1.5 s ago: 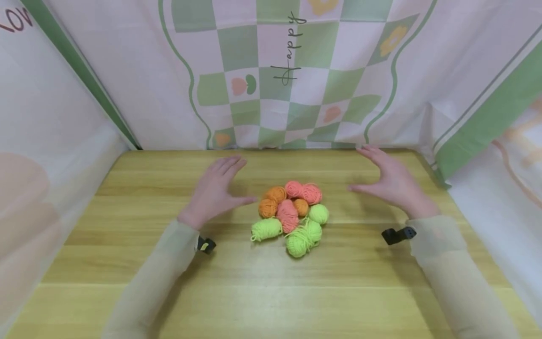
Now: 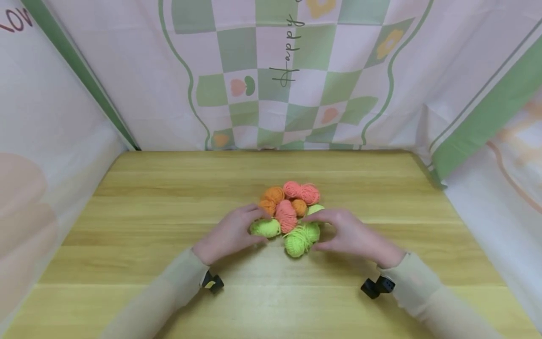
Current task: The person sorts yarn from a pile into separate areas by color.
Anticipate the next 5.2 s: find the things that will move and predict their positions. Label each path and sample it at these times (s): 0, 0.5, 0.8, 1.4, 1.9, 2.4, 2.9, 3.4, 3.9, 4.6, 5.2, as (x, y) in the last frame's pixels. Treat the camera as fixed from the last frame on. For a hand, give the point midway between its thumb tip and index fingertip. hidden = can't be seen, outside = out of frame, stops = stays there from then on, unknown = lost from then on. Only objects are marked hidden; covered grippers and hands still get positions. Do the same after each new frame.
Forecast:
small lime green yarn skein: (267, 228) (267, 229) (257, 214) (223, 182) (202, 168) (183, 165) (175, 171) (176, 177) stops
large lime green yarn skein: (302, 239) (301, 244) (301, 244) (301, 244) (302, 245) (302, 244) (302, 245) (303, 245) (298, 236) (289, 211) (263, 190)
left hand: (281, 230) (279, 229) (267, 214) (234, 184) (214, 170) (196, 166) (187, 173) (187, 179) stops
right hand: (318, 235) (314, 239) (314, 239) (314, 239) (315, 239) (317, 239) (317, 239) (319, 239) (318, 231) (310, 209) (286, 187)

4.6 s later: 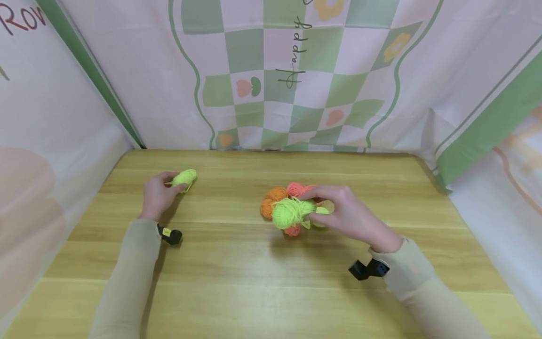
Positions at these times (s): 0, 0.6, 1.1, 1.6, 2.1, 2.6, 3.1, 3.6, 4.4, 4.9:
large lime green yarn skein: (293, 212) (267, 190) (239, 177) (221, 154) (209, 144) (212, 175) (211, 190) (201, 187) stops
right hand: (314, 210) (290, 187) (261, 174) (242, 153) (229, 144) (230, 172) (228, 188) (224, 182) (223, 163) (238, 155)

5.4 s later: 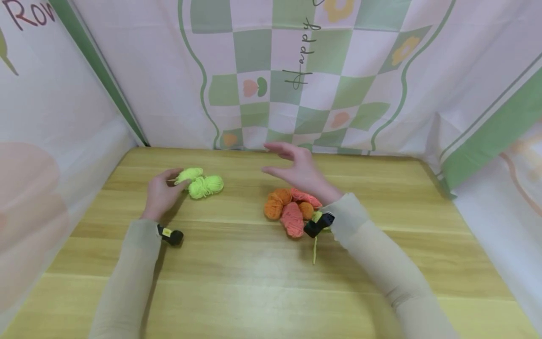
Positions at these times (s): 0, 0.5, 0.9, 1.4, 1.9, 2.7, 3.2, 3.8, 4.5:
right hand: (275, 157) (308, 171) (326, 187) (339, 202) (342, 216) (329, 221) (325, 229) (329, 226) (333, 220)

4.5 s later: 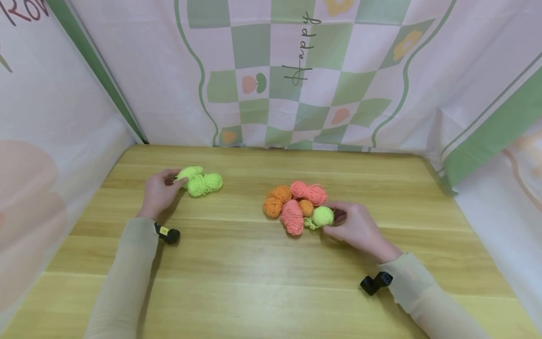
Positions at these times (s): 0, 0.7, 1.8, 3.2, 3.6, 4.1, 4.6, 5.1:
round lime green yarn ball: (323, 217) (324, 195) (272, 170) (226, 162) (222, 171) (211, 170) stops
left hand: (195, 175) (195, 175) (195, 175) (195, 175) (195, 175) (195, 174) (195, 171) (196, 162)
right hand: (333, 218) (335, 198) (283, 172) (236, 162) (235, 170) (233, 170) (235, 154) (248, 143)

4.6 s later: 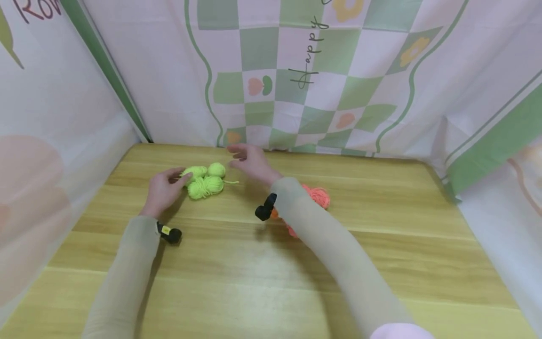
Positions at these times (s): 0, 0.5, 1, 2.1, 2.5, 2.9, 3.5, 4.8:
orange yarn skein: (274, 214) (274, 214) (274, 214) (274, 214) (274, 214) (274, 214) (283, 202) (281, 202)
small orange yarn ball: (309, 211) (309, 211) (309, 211) (309, 211) (309, 211) (309, 211) (309, 211) (311, 222)
left hand: (199, 171) (201, 162) (222, 159) (274, 187) (283, 198) (289, 201) stops
right hand: (240, 155) (253, 144) (283, 140) (329, 165) (330, 187) (325, 208) (321, 214) (317, 221)

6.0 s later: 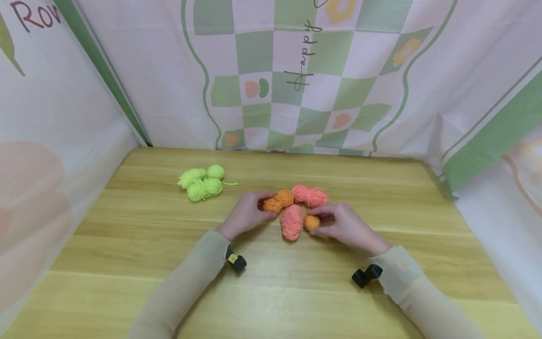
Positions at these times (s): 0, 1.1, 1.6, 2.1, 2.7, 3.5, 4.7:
orange yarn skein: (279, 202) (268, 181) (268, 178) (265, 171) (263, 164) stops
left hand: (288, 204) (278, 184) (278, 181) (275, 173) (272, 167) stops

